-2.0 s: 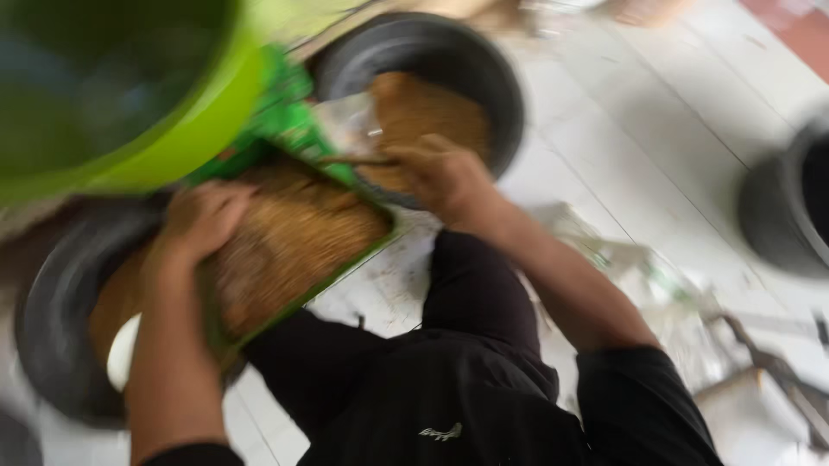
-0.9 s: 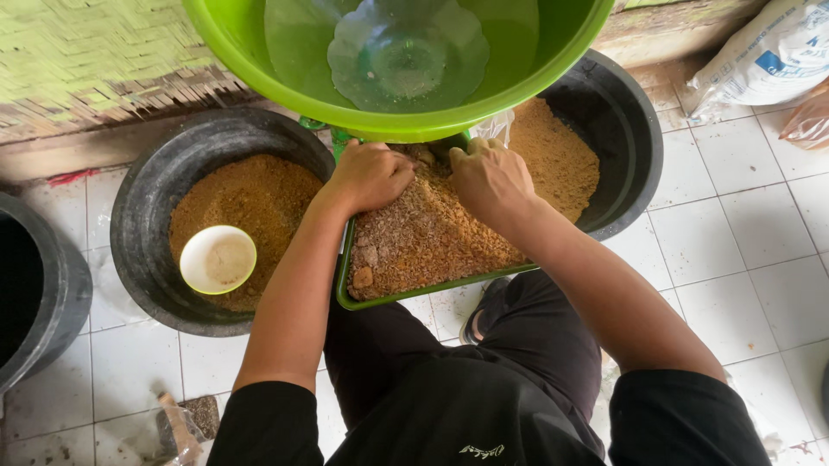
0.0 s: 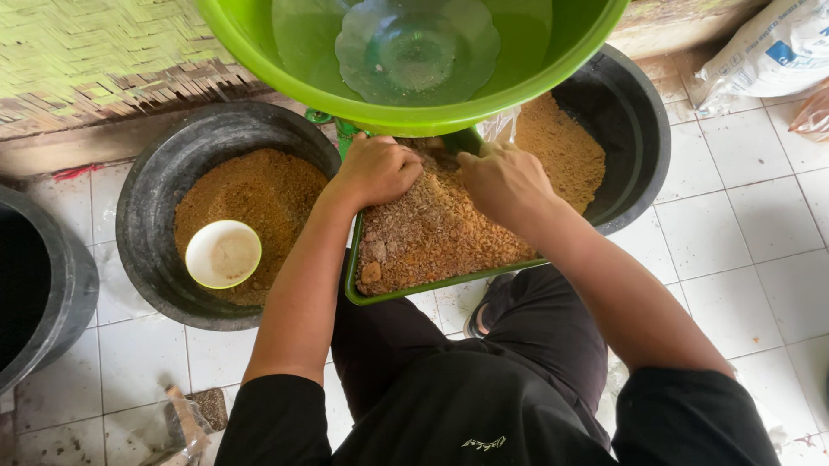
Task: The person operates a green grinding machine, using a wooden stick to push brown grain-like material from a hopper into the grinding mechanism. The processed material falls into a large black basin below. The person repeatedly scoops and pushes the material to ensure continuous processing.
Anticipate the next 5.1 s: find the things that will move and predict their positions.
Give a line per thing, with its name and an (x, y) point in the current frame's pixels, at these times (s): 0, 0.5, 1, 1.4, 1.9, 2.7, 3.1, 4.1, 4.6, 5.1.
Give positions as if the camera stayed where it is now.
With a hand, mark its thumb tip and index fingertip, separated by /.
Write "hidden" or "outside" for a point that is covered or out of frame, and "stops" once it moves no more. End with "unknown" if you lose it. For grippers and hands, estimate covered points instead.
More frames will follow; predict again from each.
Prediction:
wooden stick: (449, 158) (449, 150) (444, 147) (444, 146) (467, 155) (447, 149) (449, 153) (465, 158) (448, 147) (459, 151)
left hand: (413, 165)/(416, 171) (413, 164)/(416, 167) (413, 166)/(412, 170) (414, 164)/(411, 171) (413, 161)/(402, 182) (416, 161)/(420, 167) (415, 162)/(416, 169) (414, 162)/(413, 170) (415, 160)/(411, 171) (411, 162)/(403, 177)
right hand: (473, 168)/(471, 164) (465, 164)/(467, 153) (465, 158)/(454, 140) (461, 151)/(456, 144) (482, 159)/(486, 161) (469, 158)/(462, 138) (465, 169)/(471, 172) (498, 184)/(497, 184) (466, 168)/(469, 170) (492, 177)/(495, 180)

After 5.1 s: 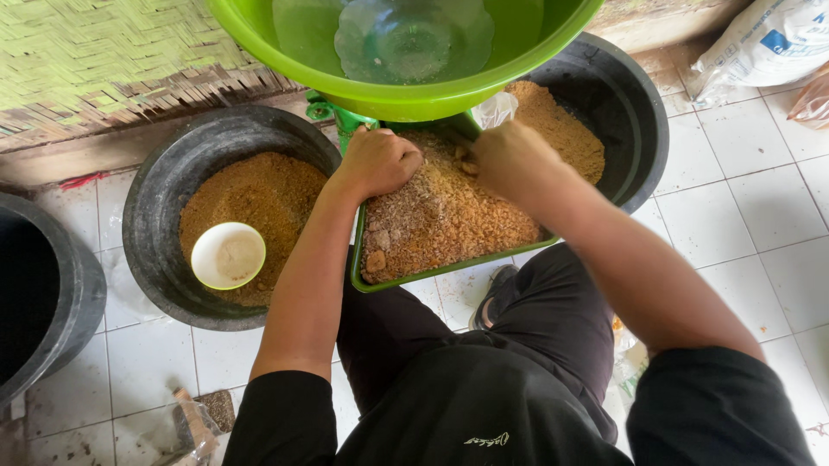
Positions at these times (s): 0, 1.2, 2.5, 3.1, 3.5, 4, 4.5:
wooden stick: (459, 142) (459, 149) (439, 139) (439, 140) (461, 146) (457, 148) (443, 137)
left hand: (412, 155)/(404, 171) (416, 155)/(415, 164) (417, 157)/(418, 161) (417, 156)/(417, 163) (419, 155)/(420, 164) (416, 156)/(413, 168) (420, 156)/(424, 159)
right hand: (492, 168)/(495, 170) (485, 173)/(487, 177) (463, 159)/(466, 163) (467, 167)/(470, 172) (504, 167)/(506, 158) (487, 171)/(485, 170) (457, 153)/(454, 149)

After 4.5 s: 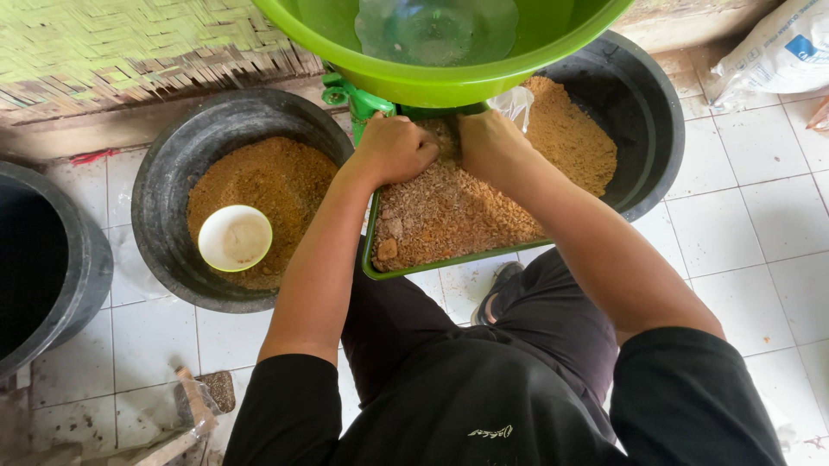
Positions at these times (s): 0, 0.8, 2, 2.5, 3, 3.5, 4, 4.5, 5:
wooden stick: (456, 129) (462, 138) (505, 144) (485, 150) (456, 132) (469, 142) (544, 152) (610, 137) (586, 145)
left hand: (432, 147)/(435, 151) (433, 143)/(434, 153) (430, 144)/(425, 160) (429, 143)/(424, 158) (432, 145)/(434, 150) (430, 146)/(429, 158) (421, 142)/(412, 166) (405, 140)/(424, 131) (413, 106)/(412, 97)
right hand: (469, 146)/(467, 142) (496, 158)/(493, 159) (557, 160)/(565, 167) (514, 171)/(522, 175) (473, 152)/(473, 152) (501, 158)/(494, 160) (580, 165)/(579, 161) (638, 186)/(626, 168) (615, 193)/(611, 175)

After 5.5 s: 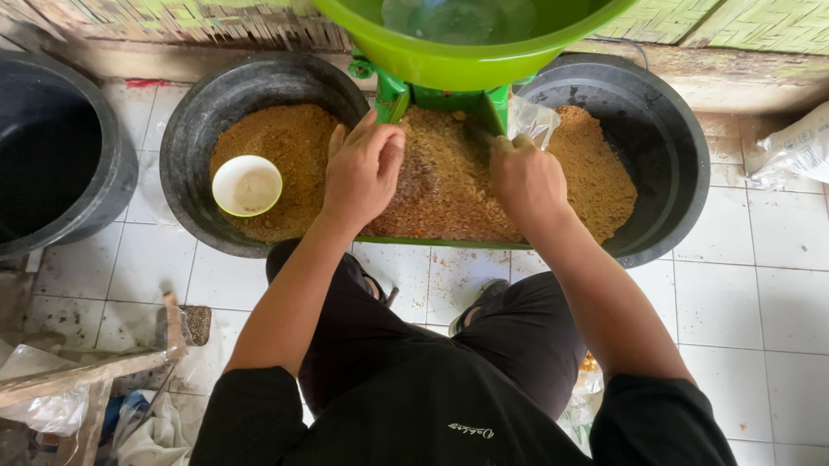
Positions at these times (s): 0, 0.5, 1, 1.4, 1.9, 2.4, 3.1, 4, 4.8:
wooden stick: (484, 136) (479, 133) (468, 128) (471, 139) (473, 141) (474, 140) (500, 149) (461, 133) (481, 135)
left hand: (397, 144)/(396, 139) (399, 171)/(397, 140) (394, 174)/(394, 143) (395, 179)/(397, 147) stops
right hand: (496, 154)/(502, 151) (492, 157)/(490, 157) (487, 150)/(481, 150) (501, 164)/(481, 147) (498, 164)/(488, 157) (501, 165)/(497, 160) (521, 174)/(523, 174) (488, 161)/(479, 153) (500, 167)/(502, 175)

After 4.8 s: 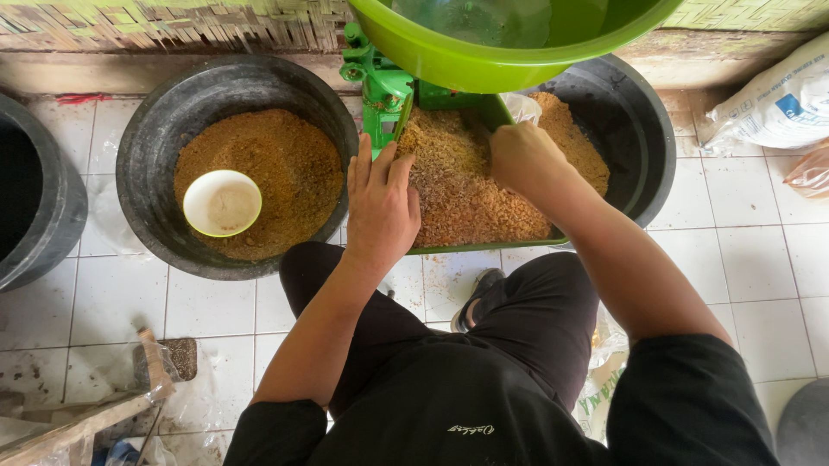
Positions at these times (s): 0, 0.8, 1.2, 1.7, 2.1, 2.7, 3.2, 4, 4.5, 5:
wooden stick: (483, 132) (476, 139) (462, 122) (467, 125) (496, 141) (486, 130) (552, 186) (510, 148) (493, 137) (487, 129)
right hand: (505, 162)/(507, 170) (504, 161)/(505, 164) (475, 137)/(477, 143) (483, 142)/(485, 146) (524, 171)/(525, 172) (510, 163)/(515, 160) (575, 171)/(593, 190) (526, 165)/(529, 163) (508, 147)/(514, 152) (515, 145)/(516, 152)

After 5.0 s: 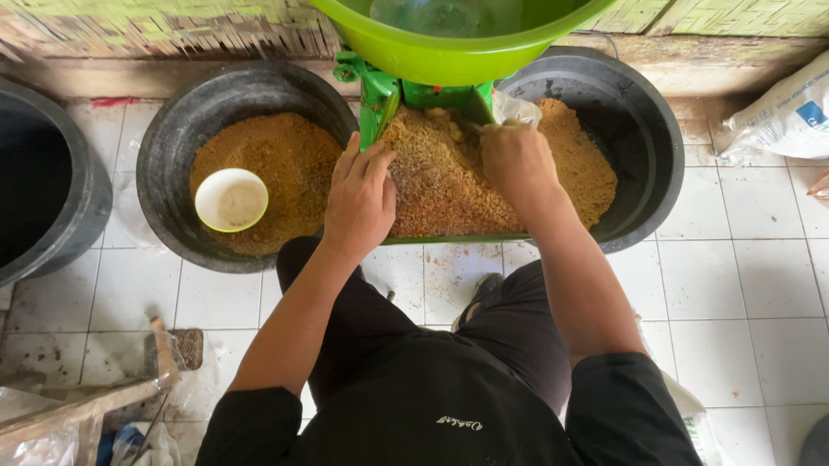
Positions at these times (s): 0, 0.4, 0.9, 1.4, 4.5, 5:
wooden stick: (471, 128) (469, 129) (464, 130) (461, 134) (559, 171) hidden
left hand: (386, 180)/(391, 155) (386, 179)/(388, 154) (380, 182)/(382, 157) (353, 156)/(358, 158) unknown
right hand: (499, 144)/(500, 151) (490, 149)/(491, 153) (488, 146)/(488, 155) (450, 171)/(459, 143) (569, 162)/(573, 175) (608, 205)/(609, 209)

